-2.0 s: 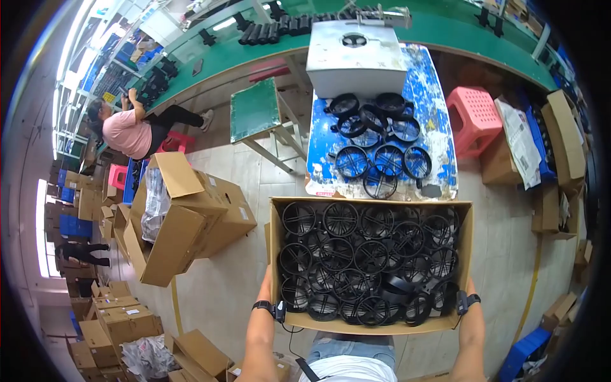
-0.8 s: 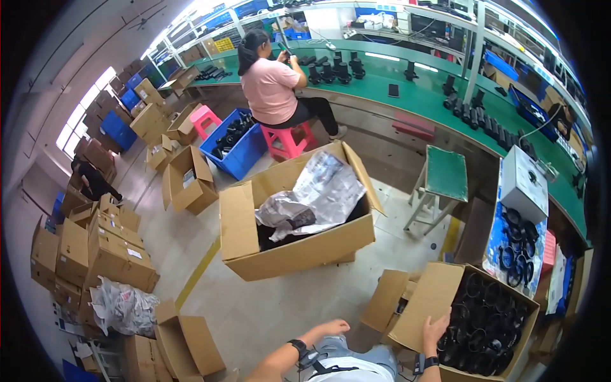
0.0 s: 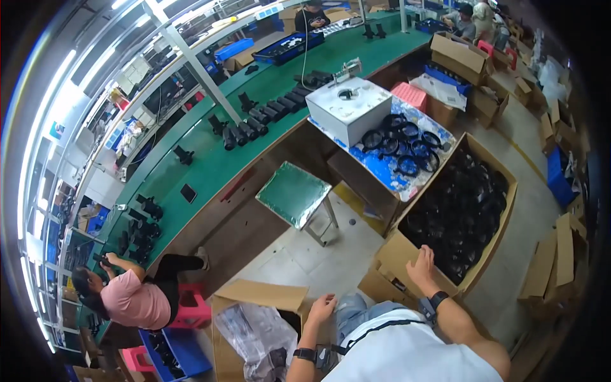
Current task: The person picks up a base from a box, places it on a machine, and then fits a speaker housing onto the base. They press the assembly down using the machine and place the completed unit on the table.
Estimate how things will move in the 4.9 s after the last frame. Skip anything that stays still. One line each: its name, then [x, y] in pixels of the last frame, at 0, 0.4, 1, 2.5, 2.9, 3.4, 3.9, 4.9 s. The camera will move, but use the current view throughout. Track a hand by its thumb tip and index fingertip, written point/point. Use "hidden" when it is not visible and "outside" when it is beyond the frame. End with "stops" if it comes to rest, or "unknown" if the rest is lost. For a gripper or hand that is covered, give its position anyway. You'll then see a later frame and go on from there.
cardboard box of black ring bases: [454, 215] [463, 198] stops
black spoked ring base: [372, 139] [372, 139] [374, 142] [359, 99] [356, 83] [350, 64] [342, 62] [313, 96]
left hand: [336, 300]/[333, 297] [339, 241]/[340, 241] [330, 207]/[333, 210] [360, 124]/[360, 130] [362, 104]/[364, 108] [359, 90]/[363, 94] [349, 87]/[356, 90] [330, 111]/[335, 113]
right hand: [411, 262]/[421, 250] [391, 181]/[395, 177] [385, 158]/[387, 167] [365, 124]/[365, 121] [366, 113]/[369, 109] [366, 87]/[371, 88] [358, 89]/[363, 91] [334, 117]/[341, 114]

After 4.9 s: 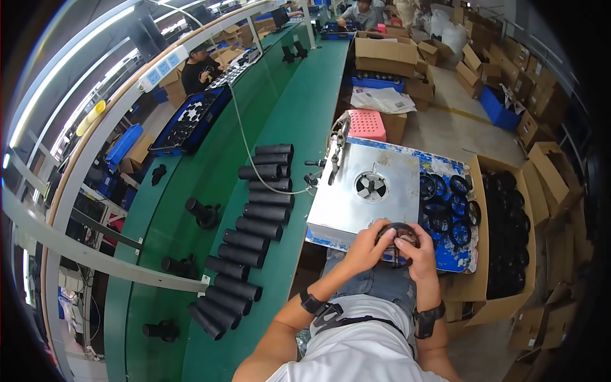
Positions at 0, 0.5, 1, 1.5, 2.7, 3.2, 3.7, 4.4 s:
black spoked ring base: [397, 244] [384, 226] [391, 208] [386, 219] [373, 188] [376, 181] [377, 182] [374, 189]
left hand: [393, 234]/[393, 230] [369, 211]/[373, 215] [375, 210]/[375, 212] [377, 222]/[367, 216] [371, 189]/[369, 172] [371, 181]/[369, 159] [369, 182]/[364, 165] [365, 188]/[364, 171]
right hand: [401, 240]/[402, 227] [382, 232]/[389, 217] [393, 210]/[400, 189] [394, 214]/[396, 199] [377, 189]/[379, 173] [381, 182]/[384, 167] [380, 196]/[391, 171] [372, 207]/[390, 176]

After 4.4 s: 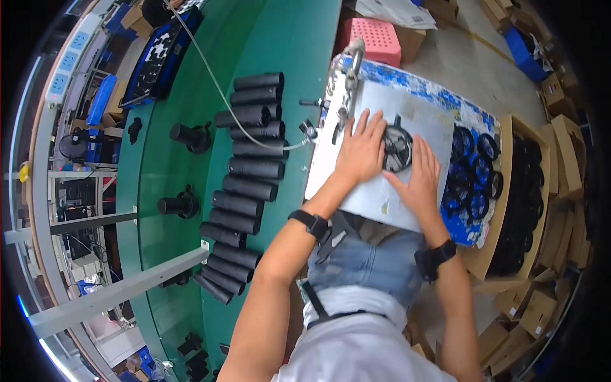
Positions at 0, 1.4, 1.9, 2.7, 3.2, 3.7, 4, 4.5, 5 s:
black machine lever handle: [307, 102] [307, 102] [307, 102] [307, 102] [307, 102] [319, 97] [313, 96] [308, 105] [308, 105]
left hand: [382, 145]/[382, 122] [386, 133]/[382, 111] [390, 138]/[387, 116] [386, 141]/[381, 116] [388, 145]/[379, 114] [309, 84]/[301, 89] [307, 62]/[303, 66] [386, 169]/[385, 152] [396, 167]/[384, 156]
right hand: [388, 173]/[417, 138] [406, 151]/[413, 147] [407, 148]/[413, 138] [396, 165]/[417, 135] [389, 164]/[415, 128] [390, 166]/[418, 131] [387, 168]/[414, 132] [396, 139]/[409, 126] [405, 136]/[419, 128]

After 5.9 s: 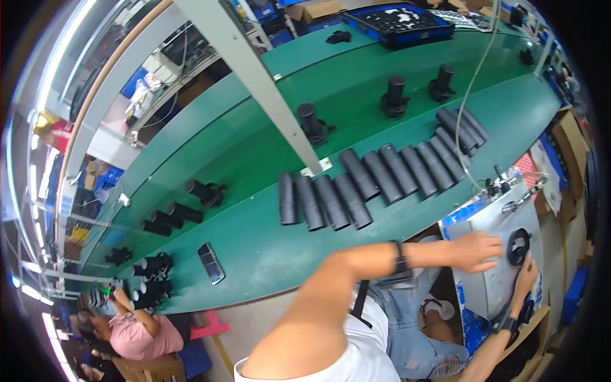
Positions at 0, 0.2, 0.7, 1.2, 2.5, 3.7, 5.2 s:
black cylindrical speaker housing: [287, 199] [280, 203] [279, 180] [477, 295] [534, 235] stops
left hand: [487, 264]/[491, 253] [320, 198]/[310, 193] [286, 200]/[281, 199] [446, 296]/[467, 266] [477, 250]/[489, 239] [474, 252]/[486, 238] [488, 161]/[482, 160]
right hand: [527, 252]/[524, 262] [527, 254]/[525, 260] [532, 267]/[531, 266] [485, 326]/[503, 296] [530, 253]/[534, 235] [527, 234]/[537, 229] [522, 242]/[530, 229]

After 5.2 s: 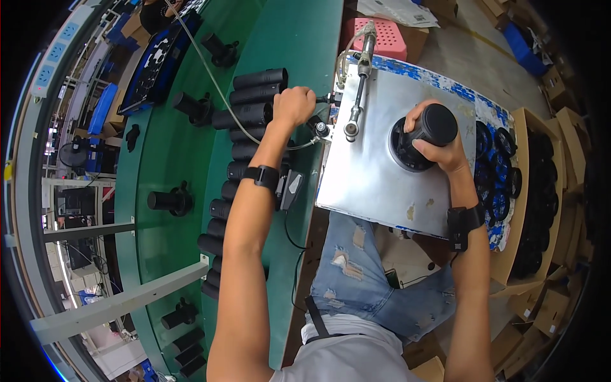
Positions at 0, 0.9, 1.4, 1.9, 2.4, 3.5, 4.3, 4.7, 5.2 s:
black spoked ring base: [413, 145] [350, 301] [169, 256] [160, 231] stops
black spoked ring base: hidden hidden hidden [482, 191] [488, 181] [445, 259] [424, 230] [409, 171] [410, 134]
black cylindrical speaker housing: [431, 131] [355, 298] [154, 257] [143, 232] stops
left hand: [311, 93]/[309, 96] [371, 279]/[340, 228] [166, 221]/[155, 234] [186, 222]/[162, 216] [315, 256]/[315, 245] [393, 262]/[390, 232] [419, 245]/[410, 211] [403, 170]/[399, 145] [404, 130]/[407, 107]
right hand: [419, 146]/[416, 118] [364, 340]/[383, 247] [457, 262]/[457, 252] [477, 201]/[483, 195] [488, 197]/[495, 190] [451, 263]/[451, 255] [425, 231]/[433, 224] [413, 177]/[419, 162] [417, 141]/[427, 115]

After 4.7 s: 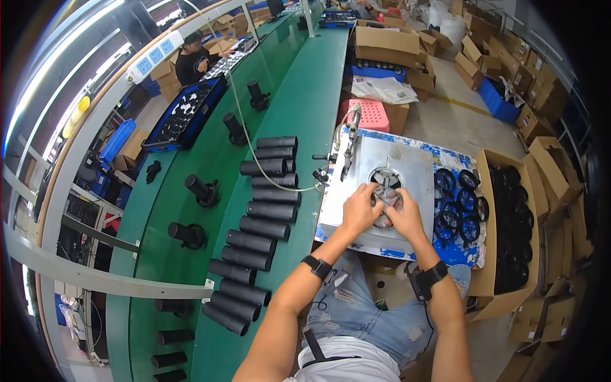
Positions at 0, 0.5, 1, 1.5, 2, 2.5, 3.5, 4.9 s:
black spoked ring base: [386, 203] [386, 181] [389, 183] [390, 181] [389, 182] [386, 181] [384, 183] [371, 196]
black cylindrical speaker housing: [226, 319] [226, 319] [226, 319] [226, 319] [226, 319] [226, 319] [226, 319] [296, 309]
left hand: [381, 202]/[377, 185] [382, 179]/[383, 162] [381, 182]/[374, 166] [342, 152]/[348, 156] [323, 138]/[317, 149] [386, 205]/[380, 193] [383, 204]/[380, 191] [253, 280]/[279, 270]
right hand: [389, 208]/[392, 197] [392, 186]/[397, 167] [384, 204]/[401, 168] [377, 200]/[405, 171] [376, 201]/[403, 173] [385, 182]/[398, 172] [388, 187]/[404, 189] [378, 253]/[359, 259]

